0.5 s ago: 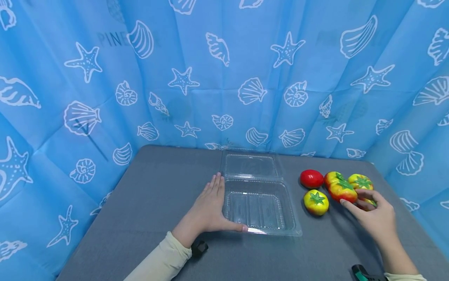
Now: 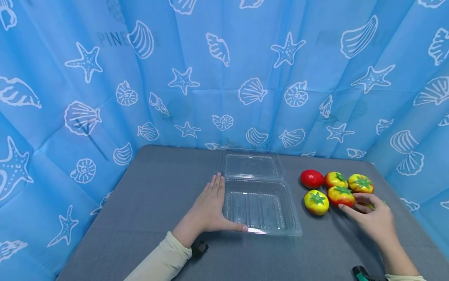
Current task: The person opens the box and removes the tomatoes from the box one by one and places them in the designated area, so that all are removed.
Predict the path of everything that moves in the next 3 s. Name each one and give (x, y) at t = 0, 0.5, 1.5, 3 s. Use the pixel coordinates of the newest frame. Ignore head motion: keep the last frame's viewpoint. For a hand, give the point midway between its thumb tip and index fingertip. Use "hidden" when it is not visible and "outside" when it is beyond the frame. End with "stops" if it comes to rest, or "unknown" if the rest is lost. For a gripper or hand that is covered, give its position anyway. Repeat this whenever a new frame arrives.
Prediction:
right hand: (352, 199) (351, 201) (353, 200) (303, 175)

